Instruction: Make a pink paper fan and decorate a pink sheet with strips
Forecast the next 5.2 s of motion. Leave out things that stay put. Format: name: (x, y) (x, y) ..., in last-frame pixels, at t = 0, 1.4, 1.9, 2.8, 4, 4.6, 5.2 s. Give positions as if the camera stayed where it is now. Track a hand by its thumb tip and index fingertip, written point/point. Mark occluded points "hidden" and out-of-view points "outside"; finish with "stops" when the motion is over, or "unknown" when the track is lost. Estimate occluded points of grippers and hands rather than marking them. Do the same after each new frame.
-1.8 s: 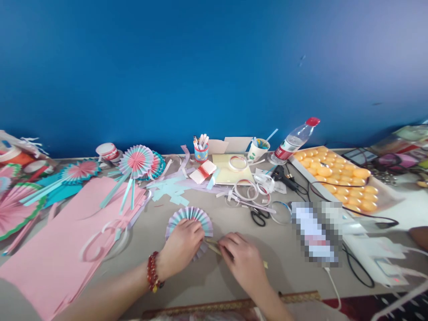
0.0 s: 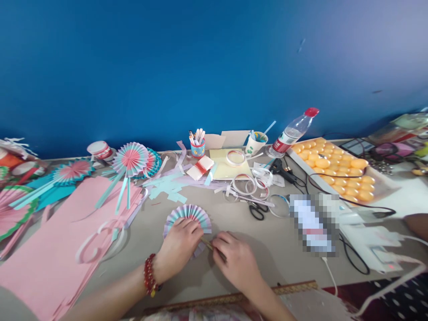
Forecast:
right hand: (218, 248)/(212, 250) (215, 246)/(213, 251) (215, 245)/(214, 251) (215, 245)/(215, 250) (215, 243)/(213, 244) stops

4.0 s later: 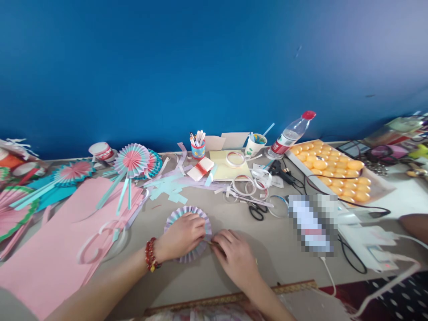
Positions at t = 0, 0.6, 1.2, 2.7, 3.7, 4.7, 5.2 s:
pink and lilac pleated fan with pale yellow handles: (189, 233) (188, 232) (188, 232) (173, 167) (186, 171) (193, 161) (191, 160)
left hand: (203, 236)/(201, 238) (204, 236)/(199, 239) (204, 234)/(199, 239) (178, 194)/(178, 180) (175, 187)/(181, 182) (198, 198)/(201, 195) (192, 193)/(192, 195)
right hand: (215, 243)/(213, 244) (213, 241)/(211, 245) (214, 241)/(212, 244) (197, 188)/(195, 194) (208, 176)/(203, 173) (218, 166)/(213, 163) (221, 164)/(220, 153)

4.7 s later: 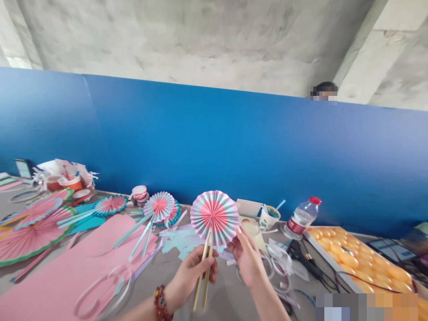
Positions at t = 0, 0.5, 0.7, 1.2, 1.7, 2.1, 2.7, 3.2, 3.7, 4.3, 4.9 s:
left hand: (215, 257)/(216, 257) (209, 252)/(207, 255) (203, 247)/(207, 253) (204, 248)/(202, 251) (204, 247)/(203, 247) (205, 247)/(205, 254) (205, 251)/(210, 262) (208, 250)/(211, 256) (207, 249)/(212, 254) (209, 250)/(208, 249) (208, 249)/(209, 250)
right hand: (235, 229)/(230, 225) (238, 227)/(237, 217) (238, 229)/(237, 218) (244, 227)/(238, 223) (246, 224)/(239, 224) (252, 223)/(237, 223) (236, 229)/(234, 227) (234, 229)/(231, 224) (225, 238)/(222, 227) (220, 240)/(218, 234) (223, 237)/(220, 231)

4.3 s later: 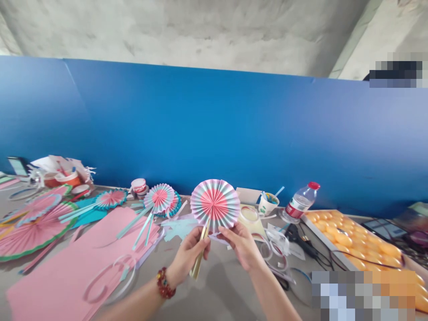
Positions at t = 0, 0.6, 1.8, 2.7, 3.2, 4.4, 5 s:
pink and lilac pleated fan with pale yellow handles: (215, 206) (213, 205) (209, 207) (198, 199) (153, 189) (161, 197) (162, 196)
left hand: (209, 237)/(209, 237) (208, 236)/(210, 238) (208, 235)/(206, 238) (199, 223)/(196, 228) (155, 203)/(152, 207) (152, 206)/(144, 209) (153, 209)/(149, 200)
right hand: (220, 227)/(218, 222) (223, 225)/(220, 219) (222, 225)/(218, 217) (233, 217)/(229, 210) (240, 216)/(234, 209) (243, 218)/(235, 211) (256, 217)/(248, 209)

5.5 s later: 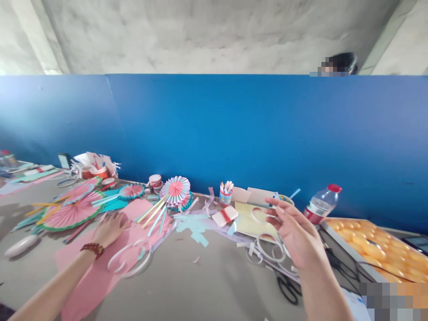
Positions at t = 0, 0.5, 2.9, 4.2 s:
pink paper sheet: (108, 249) (109, 255) (137, 185) (197, 280)
left hand: (128, 220)/(125, 217) (122, 211)/(122, 213) (145, 210)/(150, 209) (174, 291)/(185, 264)
right hand: (278, 207)/(271, 202) (274, 208)/(268, 205) (250, 212)/(244, 206) (199, 296)/(195, 271)

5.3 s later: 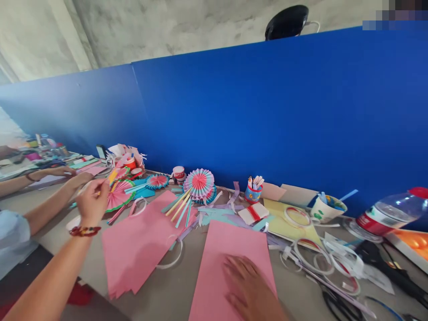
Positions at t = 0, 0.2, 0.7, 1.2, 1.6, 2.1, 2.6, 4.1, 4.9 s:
pink paper sheet: (233, 276) (238, 289) stops
pink blue-rimmed pleated fan with orange handles: (164, 163) (175, 158) (289, 243) (263, 236) (247, 230) (248, 228) (247, 229) (251, 234) (248, 233)
right hand: (230, 293)/(222, 265) (232, 295)/(226, 264) (262, 265)/(253, 250) (271, 268)/(263, 263) (270, 250)/(268, 251) (260, 257)/(258, 255) (257, 259)/(253, 253) (252, 263)/(250, 261) (255, 260)/(250, 252)

